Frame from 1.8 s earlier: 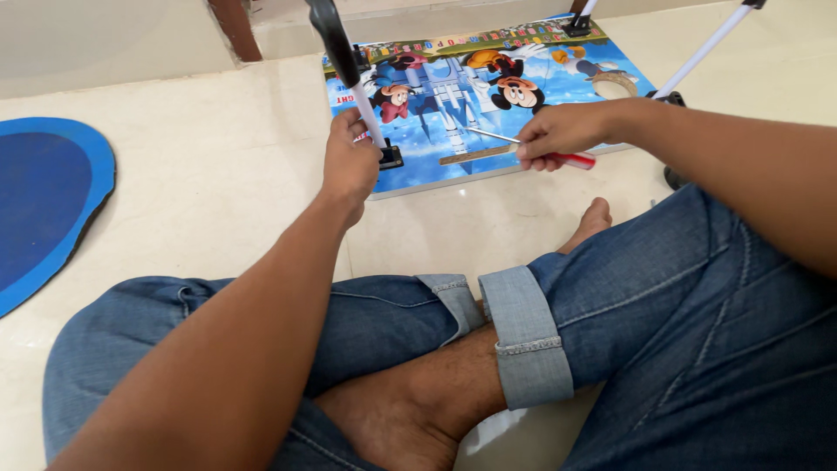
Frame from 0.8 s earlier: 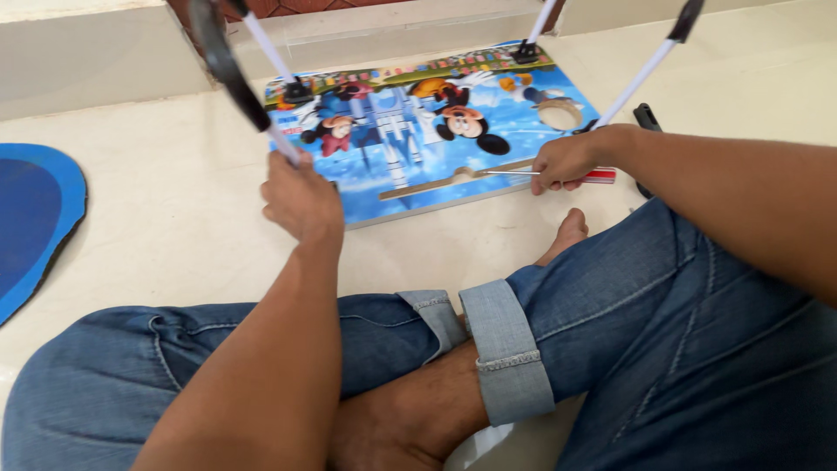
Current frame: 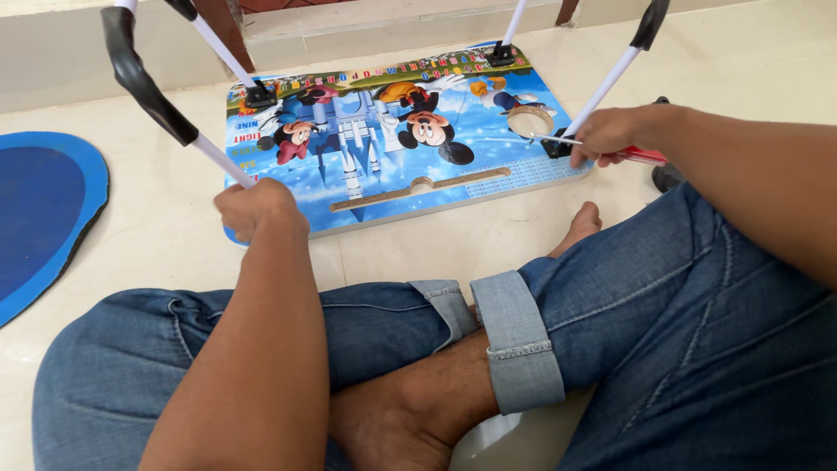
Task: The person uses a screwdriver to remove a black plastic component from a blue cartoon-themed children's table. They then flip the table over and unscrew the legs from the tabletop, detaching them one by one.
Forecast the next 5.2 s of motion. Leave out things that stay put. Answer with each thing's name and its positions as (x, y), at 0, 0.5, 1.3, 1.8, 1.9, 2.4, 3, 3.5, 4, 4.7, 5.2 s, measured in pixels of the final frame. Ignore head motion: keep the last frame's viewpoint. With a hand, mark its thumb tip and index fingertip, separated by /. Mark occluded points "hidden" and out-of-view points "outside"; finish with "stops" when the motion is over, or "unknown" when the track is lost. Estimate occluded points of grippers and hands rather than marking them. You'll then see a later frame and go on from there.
blue cartoon folding table: (399, 141) (403, 141) (418, 134) (451, 132) (452, 133) (450, 130) (452, 132) (450, 131) (448, 126) (455, 127) (457, 126)
red-handled screwdriver: (602, 148) (600, 134) (602, 133) (584, 144) (580, 148) (549, 162) (502, 140) (506, 145) (521, 143) (515, 133) (512, 160)
left hand: (267, 190)/(245, 193) (263, 185)/(242, 181) (276, 197)/(273, 184) (345, 197)/(359, 182) (351, 198)/(362, 183) (352, 199)/(362, 181) (352, 173)/(359, 162) (318, 106)/(359, 121) (435, 104)/(418, 139) (456, 172)/(439, 164) (415, 202)/(404, 177)
right hand: (593, 155)/(578, 167) (583, 137)/(568, 146) (588, 136)/(569, 140) (564, 152)/(553, 153) (560, 157)/(549, 158) (536, 169)/(522, 178) (493, 157)/(487, 166) (492, 162)/(484, 170) (504, 158)/(498, 165) (507, 142)/(498, 138) (497, 172)/(490, 171)

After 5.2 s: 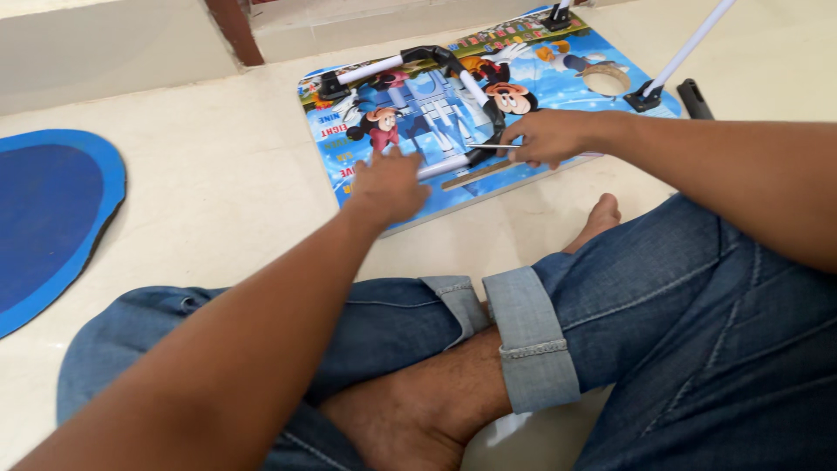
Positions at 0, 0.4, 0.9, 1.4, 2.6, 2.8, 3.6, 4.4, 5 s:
blue cartoon folding table: (468, 113) (468, 112) (473, 110) (463, 118) (472, 135) (475, 149) (486, 141) (478, 138) (421, 128)
red-handled screwdriver: (526, 147) (621, 101) (685, 61) (701, 71) (614, 134) (632, 146) (639, 162) (644, 158) (576, 113)
left hand: (425, 193)/(415, 167) (402, 184)/(381, 177) (389, 176)/(381, 175) (387, 180)/(377, 177) (402, 182)/(386, 198) (427, 196)/(412, 224) (355, 131)/(338, 111) (333, 126)/(322, 114) (273, 156)/(255, 146)
right hand: (511, 159)/(503, 158) (601, 73)/(583, 68) (726, 11)/(706, 21) (721, 21)/(715, 9) (589, 119)/(582, 117) (598, 134)/(598, 137) (608, 138)/(615, 141) (612, 139)/(617, 144) (538, 90)/(556, 105)

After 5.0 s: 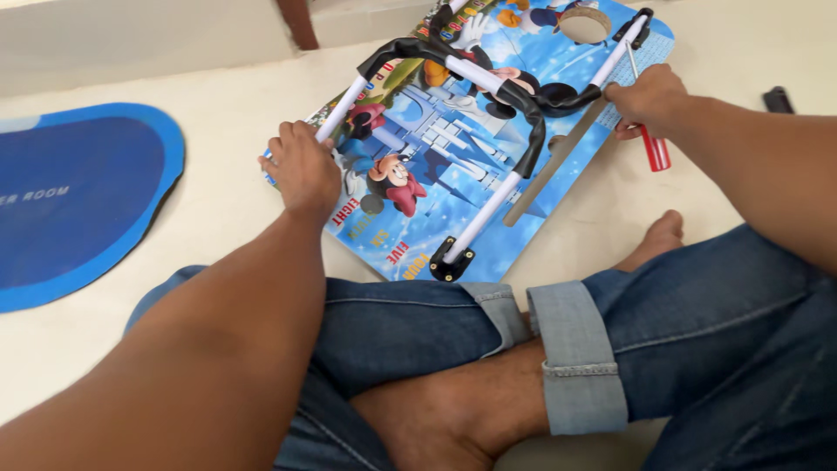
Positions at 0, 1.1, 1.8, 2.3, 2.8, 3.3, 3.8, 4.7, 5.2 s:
blue cartoon folding table: (477, 124) (486, 108) (483, 98) (484, 91) stops
red-handled screwdriver: (646, 118) (613, 148) (631, 146) (621, 113) (565, 164) (501, 178) (502, 192) (494, 190) (492, 196)
left hand: (327, 144)/(311, 133) (350, 127)/(346, 164) (363, 171)/(355, 185) (371, 176)/(370, 189) (377, 128)/(368, 116) (437, 185)/(432, 189) (405, 170)/(398, 168) (421, 222)/(427, 200) (421, 222)/(424, 202)
right hand: (606, 91)/(624, 109) (582, 125)/(583, 131) (593, 130)/(597, 138) (596, 99)/(588, 89) (508, 159)/(507, 161) (492, 193)/(491, 188) (528, 209)/(509, 187) (517, 208)/(502, 185) (510, 199)/(507, 201)

